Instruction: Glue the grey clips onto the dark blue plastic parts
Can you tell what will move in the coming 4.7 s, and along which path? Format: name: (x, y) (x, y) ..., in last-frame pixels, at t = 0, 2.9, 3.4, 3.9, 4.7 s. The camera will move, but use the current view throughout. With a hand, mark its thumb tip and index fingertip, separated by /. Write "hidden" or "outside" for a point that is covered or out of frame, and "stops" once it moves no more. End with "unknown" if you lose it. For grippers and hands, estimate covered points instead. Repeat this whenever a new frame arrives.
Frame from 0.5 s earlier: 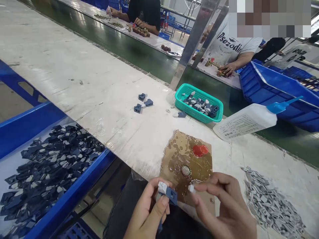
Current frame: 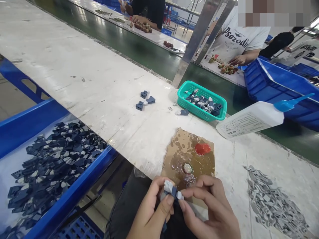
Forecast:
dark blue plastic parts with grey tips: (170, 190) (145, 197) (143, 201) (141, 205) (158, 198)
small grey clip: hidden (208, 166) (201, 157) (201, 159) (207, 163)
left hand: (174, 190)/(175, 188) (139, 178)/(157, 194) unknown
right hand: (185, 197)/(184, 193) (213, 170)/(210, 166) (204, 157)/(202, 158) (205, 159)/(203, 161) (211, 169)/(209, 166)

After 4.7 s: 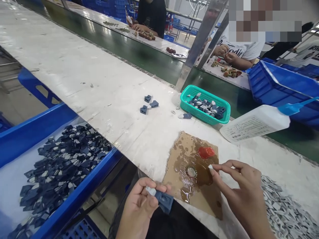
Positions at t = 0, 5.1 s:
right hand: (214, 172)/(213, 169) (245, 193)/(240, 193)

